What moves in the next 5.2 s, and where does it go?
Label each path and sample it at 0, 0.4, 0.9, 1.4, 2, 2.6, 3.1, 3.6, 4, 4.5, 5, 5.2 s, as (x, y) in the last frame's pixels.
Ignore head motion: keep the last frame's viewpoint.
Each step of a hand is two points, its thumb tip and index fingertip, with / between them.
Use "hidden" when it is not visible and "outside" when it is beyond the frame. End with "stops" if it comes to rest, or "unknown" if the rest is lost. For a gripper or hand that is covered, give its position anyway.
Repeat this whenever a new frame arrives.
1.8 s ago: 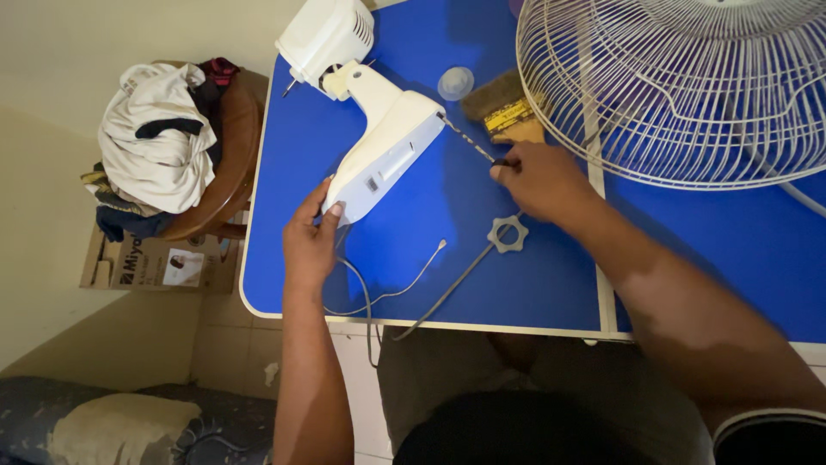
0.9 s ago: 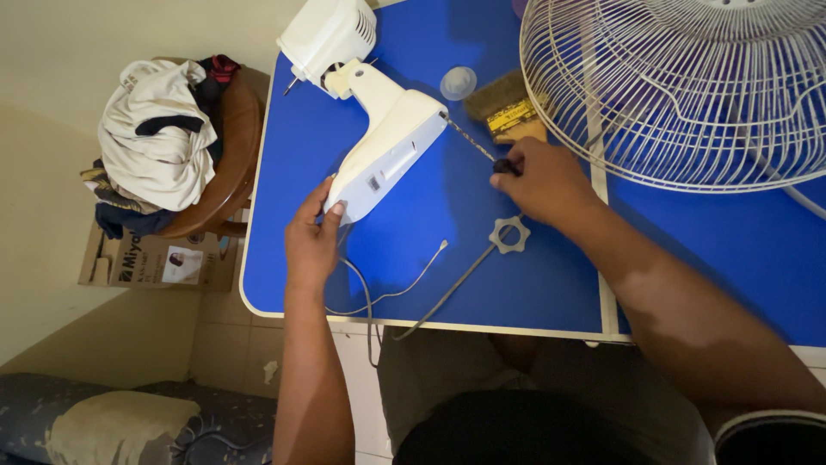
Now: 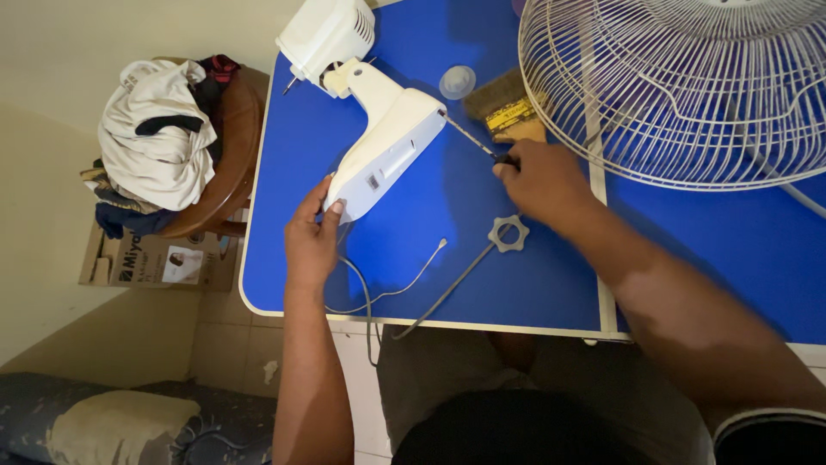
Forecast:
screwdriver with black and red handle: (494, 156) (494, 158) (492, 159) (492, 159) (491, 184) (475, 190) stops
left hand: (340, 202)/(328, 178) (340, 201)/(329, 177) (340, 202)/(326, 178) (340, 202)/(327, 178) (347, 202)/(333, 178) (341, 206)/(330, 179) (348, 201)/(338, 176) stops
right hand: (497, 171)/(511, 165) (492, 174)/(509, 166) (495, 178)/(511, 166) (495, 175)/(510, 170) (502, 198)/(503, 180) (526, 210)/(525, 204) (554, 207)/(569, 220) (449, 207)/(453, 201) (383, 206)/(385, 201) (374, 209)/(386, 200) stops

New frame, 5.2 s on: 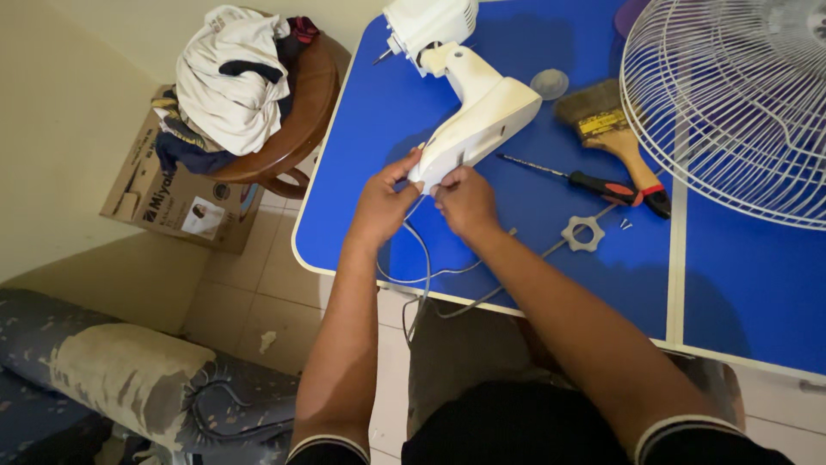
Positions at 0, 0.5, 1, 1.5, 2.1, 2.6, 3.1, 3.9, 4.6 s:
screwdriver with black and red handle: (569, 177) (569, 177) (569, 177) (569, 177) (567, 180) (554, 192) (512, 211) (504, 216) (501, 218)
right hand: (433, 190)/(443, 185) (433, 190)/(440, 189) (436, 189)/(437, 189) (470, 180)/(477, 177) (585, 191)/(589, 182) (575, 200)/(577, 196) (518, 223)/(526, 213) (510, 230)/(520, 221) (508, 227)/(517, 223)

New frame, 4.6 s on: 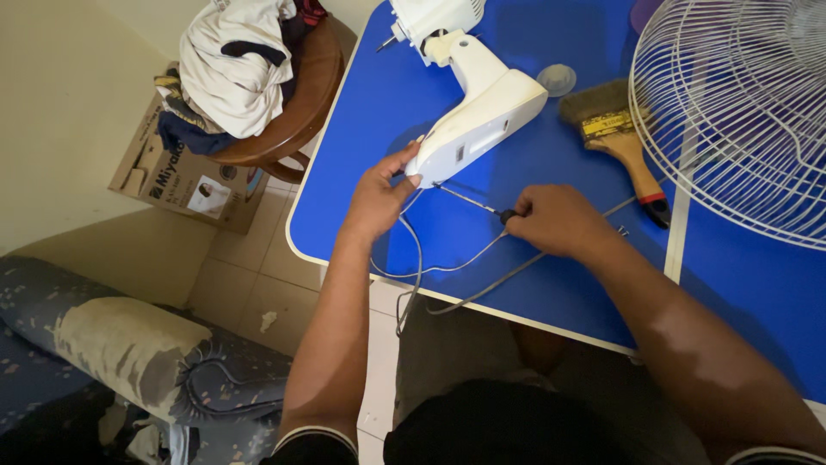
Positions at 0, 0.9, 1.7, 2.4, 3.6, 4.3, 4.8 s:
screwdriver with black and red handle: (502, 214) (500, 217) (498, 218) (494, 226) (487, 229) stops
right hand: (511, 223)/(521, 218) (510, 228)/(521, 221) (507, 227)/(517, 223) (496, 243)/(507, 225) (486, 240)/(490, 233) (485, 236)/(488, 237) (487, 239)/(490, 240)

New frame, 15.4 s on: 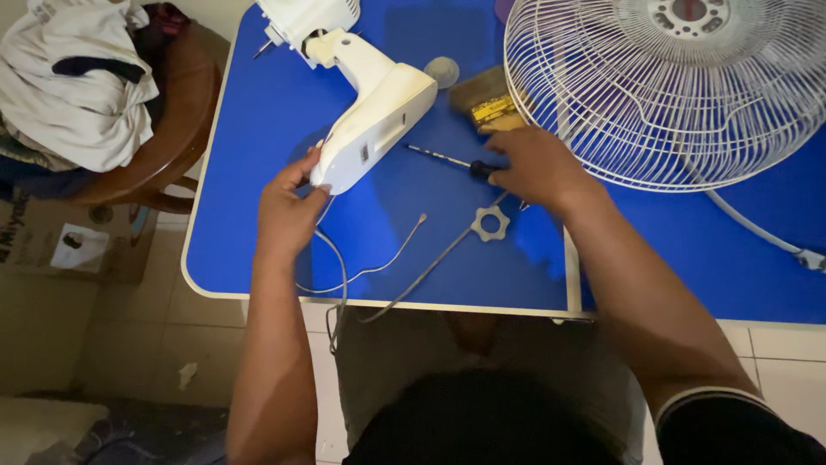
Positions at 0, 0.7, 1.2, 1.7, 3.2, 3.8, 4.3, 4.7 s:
left hand: (329, 188)/(318, 152) (330, 167)/(310, 141) (332, 170)/(315, 144) (333, 170)/(314, 143) (335, 162)/(318, 134) stops
right hand: (494, 179)/(488, 148) (516, 188)/(529, 202) (525, 203)/(523, 201) (517, 189)/(526, 192) (391, 137)/(398, 136) stops

